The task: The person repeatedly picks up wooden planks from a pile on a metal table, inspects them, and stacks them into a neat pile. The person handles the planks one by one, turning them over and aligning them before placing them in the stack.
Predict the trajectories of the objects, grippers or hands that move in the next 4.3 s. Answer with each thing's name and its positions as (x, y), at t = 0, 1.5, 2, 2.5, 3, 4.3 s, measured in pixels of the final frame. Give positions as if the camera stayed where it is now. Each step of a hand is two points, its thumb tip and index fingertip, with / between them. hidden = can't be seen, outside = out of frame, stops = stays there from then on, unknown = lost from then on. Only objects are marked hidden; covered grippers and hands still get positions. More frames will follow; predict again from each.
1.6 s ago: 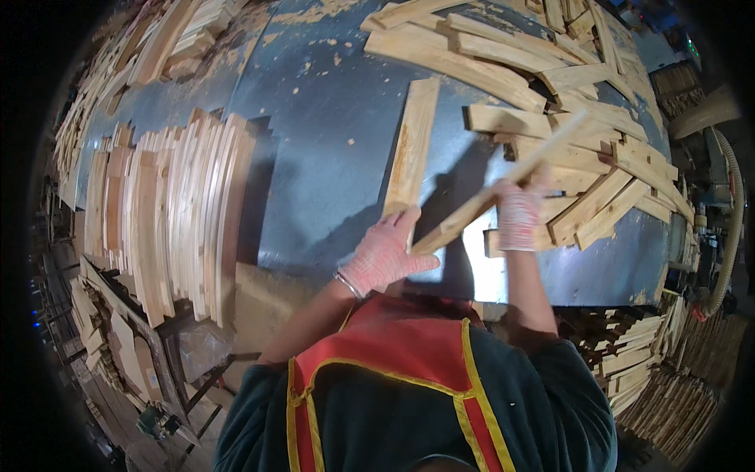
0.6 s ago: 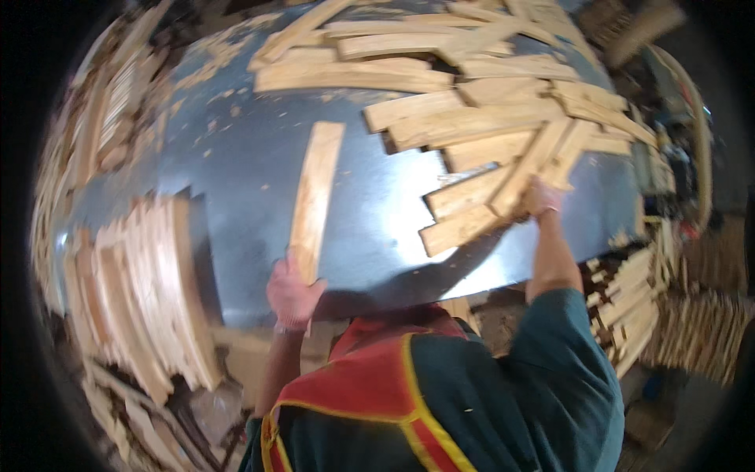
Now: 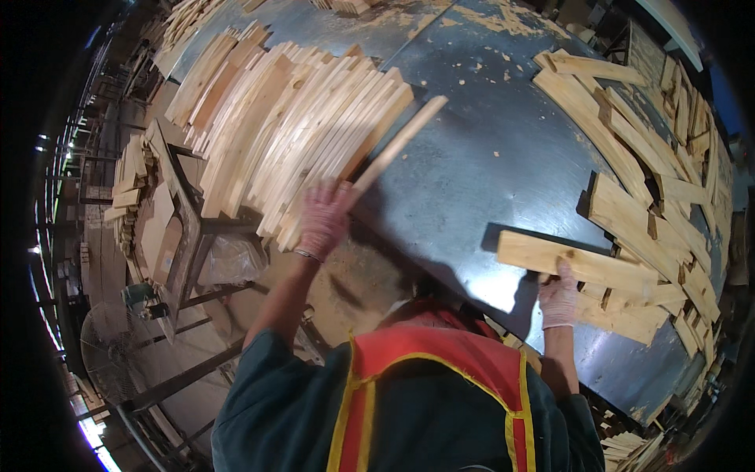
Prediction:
pale wooden plank: (377, 165) (363, 160) (363, 160) hidden hidden hidden
pale wooden plank: (578, 264) (578, 275) (465, 206) (381, 162) (371, 171) hidden
curved wooden plank: hidden (684, 273) (659, 261) (583, 232) (468, 184) (381, 169)
long wooden plank: hidden (602, 228) (602, 228) (602, 228) (586, 211) (554, 159)
left hand: (344, 212)/(341, 180) (540, 292)/(561, 260) (431, 256)/(436, 227) (387, 214)/(383, 179) (445, 223)/(436, 187) (438, 236)/(445, 210)
right hand: (564, 258)/(563, 253) (674, 275)/(668, 280) (641, 256)/(656, 254) (555, 253)/(576, 237) (596, 236)/(606, 201) (514, 216)/(522, 196)

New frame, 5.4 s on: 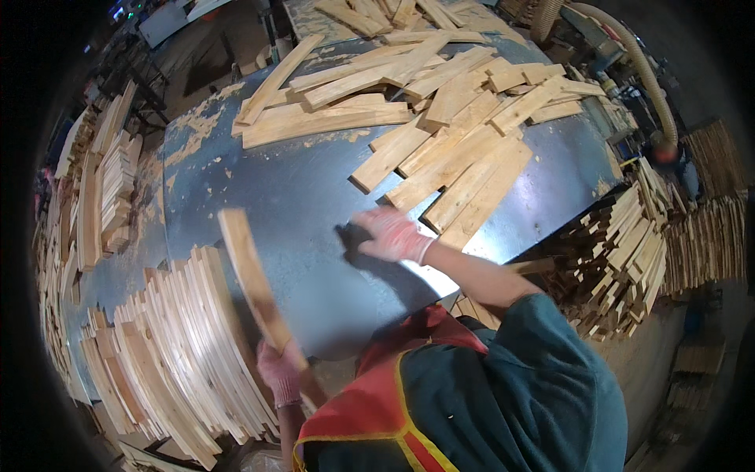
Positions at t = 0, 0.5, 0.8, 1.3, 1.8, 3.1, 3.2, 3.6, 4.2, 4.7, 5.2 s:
long wooden plank: (263, 304) (250, 332) (250, 332) hidden hidden hidden hidden hidden hidden hidden hidden
pale wooden plank: (444, 169) (429, 212) (423, 209) (254, 322) (258, 328) hidden hidden hidden hidden hidden hidden
curved wooden plank: (527, 104) (527, 104) (457, 138) (377, 253) (243, 362) (263, 330) (263, 334) (255, 345) (192, 377) (170, 400) hidden
bundle of wooden planks: hidden hidden hidden hidden (233, 365) (233, 365) (233, 365) (233, 365) (233, 365) (233, 365) (252, 327)
left hand: (284, 345)/(273, 336) (351, 305)/(319, 273) (407, 276)/(386, 246) (289, 378)/(266, 367) (237, 430)/(246, 419) (200, 424)/(199, 427) (201, 424)/(193, 425) (200, 418)/(177, 408) (178, 423)/(167, 415) (211, 449)/(198, 456) (296, 411)/(292, 400)
right hand: (362, 248)/(354, 219) (405, 218)/(396, 192) (478, 116)/(493, 114) (395, 184)/(386, 184) (249, 305)/(252, 298) (261, 296)/(260, 263) (261, 299)/(258, 260) (259, 331)/(269, 326) (173, 346)/(178, 347) (216, 331)/(210, 302) (265, 287)/(274, 261)

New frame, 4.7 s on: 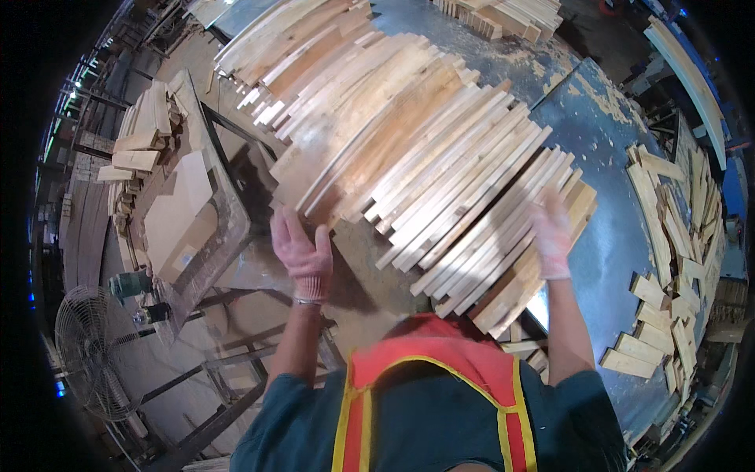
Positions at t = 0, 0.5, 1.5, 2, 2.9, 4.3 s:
bundle of wooden planks: (501, 236) (525, 236) (641, 164) (536, 216) (557, 215) (547, 217)
left hand: (321, 223)/(294, 206) (447, 311)/(448, 297) (602, 168)/(590, 119) (460, 233)/(469, 212) (527, 243)/(515, 208) (423, 205)/(411, 192)
right hand: (525, 207)/(540, 189) (563, 238)/(569, 230) (647, 213)/(656, 195) (555, 280)/(561, 259) (615, 153)/(610, 140) (550, 252)/(553, 255)

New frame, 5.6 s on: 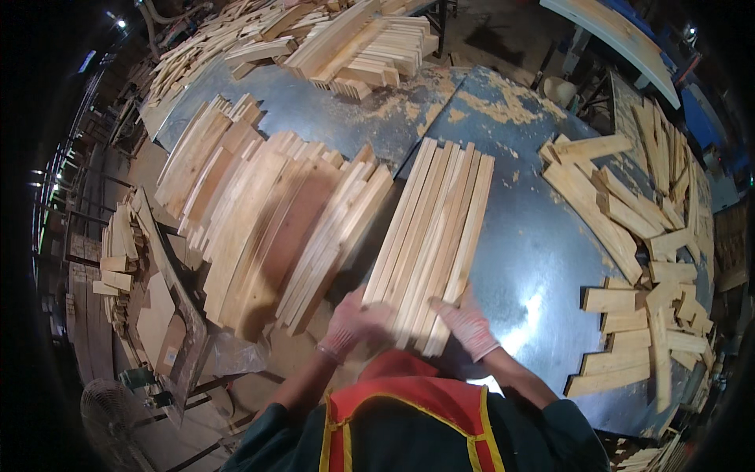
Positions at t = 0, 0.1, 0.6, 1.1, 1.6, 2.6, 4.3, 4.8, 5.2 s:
bundle of wooden planks: (431, 242) (439, 204) (433, 80) (429, 81) (435, 73) (429, 80) stops
curved wooden plank: hidden hidden hidden hidden hidden (620, 382) (587, 384) (507, 322) (506, 294)
brown wooden plank: hidden hidden hidden hidden hidden (679, 361) (657, 379) (606, 319) (523, 284)
left hand: (390, 304)/(382, 288) (402, 257)/(386, 243) (401, 104)/(386, 103) (392, 106)/(380, 102) (377, 97)/(374, 101) (504, 340)/(520, 313) (531, 377)/(543, 361) (440, 357)/(445, 351) (486, 324)/(484, 317)
right hand: (432, 299)/(465, 273) (448, 255)/(477, 233) (437, 113)/(444, 116) (451, 77)/(461, 77) (430, 99)/(434, 97) (603, 377)/(610, 386) (628, 400)/(624, 385) (577, 351)/(591, 343) (524, 325)/(530, 316)

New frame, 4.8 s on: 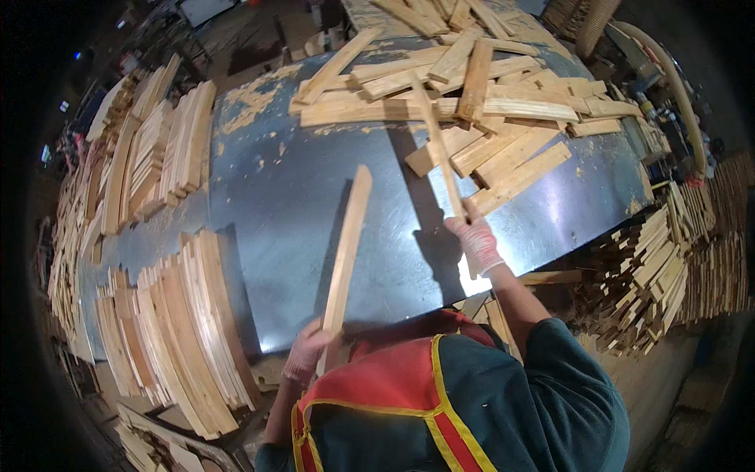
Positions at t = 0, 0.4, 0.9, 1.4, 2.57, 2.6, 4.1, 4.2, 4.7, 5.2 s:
curved wooden plank: (344, 260) (325, 241) (221, 297) (229, 308) hidden hidden hidden hidden hidden hidden
brown wooden plank: (446, 171) (356, 216) (356, 216) (355, 200) (602, 241) (609, 248) hidden hidden hidden hidden
tan wooden plank: hidden hidden hidden hidden (461, 75) (459, 74) (481, 222) (552, 193) (649, 228) hidden
tan wooden plank: hidden hidden hidden hidden (473, 113) (473, 113) (473, 113) (473, 113) (465, 127) (414, 198)
pale grained wooden plank: hidden hidden hidden hidden (504, 131) (504, 131) (504, 131) (504, 131) (504, 131) (478, 186)
left hand: (332, 330)/(339, 321) (343, 274)/(345, 270) (237, 353)/(213, 341) (372, 278)/(342, 259) (431, 122)/(419, 95) (441, 121)/(428, 96) (357, 202)/(344, 167) (377, 184)/(360, 149) (467, 109)/(447, 93) (411, 212)/(399, 205)
right hand: (448, 219)/(463, 200) (395, 242)/(394, 231) (487, 98)/(502, 87) (488, 142)/(482, 116) (590, 258)/(595, 251) (597, 258)/(602, 253) (535, 267)/(535, 259) (566, 256)/(566, 251) (639, 216)/(644, 217) (519, 170)/(513, 172)

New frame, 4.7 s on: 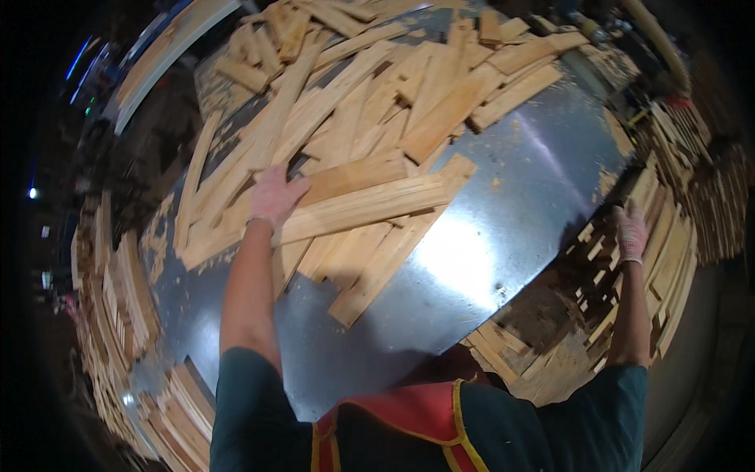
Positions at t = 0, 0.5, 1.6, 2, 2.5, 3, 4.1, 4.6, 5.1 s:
tan wooden plank: (336, 183) (303, 295) (254, 379) (224, 420) (226, 425) hidden hidden hidden hidden
pale grained wooden plank: (360, 209) (329, 295) (221, 427) hidden hidden hidden hidden hidden hidden
pale wooden plank: hidden hidden hidden (322, 221) (228, 321) (214, 406) (221, 426) stops
bunch of curved wooden planks: hidden hidden hidden (209, 447) (209, 447) (209, 447) (212, 441) (212, 441) (200, 430)
left hand: (307, 182)/(286, 168) (295, 322)/(285, 316) (260, 388)/(253, 384) (245, 436)/(225, 434) (256, 463)/(238, 465) (251, 439)/(235, 437) (207, 453)/(214, 447) (218, 454)/(202, 447) (212, 462)/(196, 459)
right hand: (616, 205)/(626, 201) (398, 229)/(397, 229) (272, 313)/(266, 282) (333, 246)/(300, 218) (216, 327)/(215, 308) (180, 349)/(178, 336) (217, 443)/(223, 426) (216, 452)/(216, 423) (235, 421)/(235, 400)

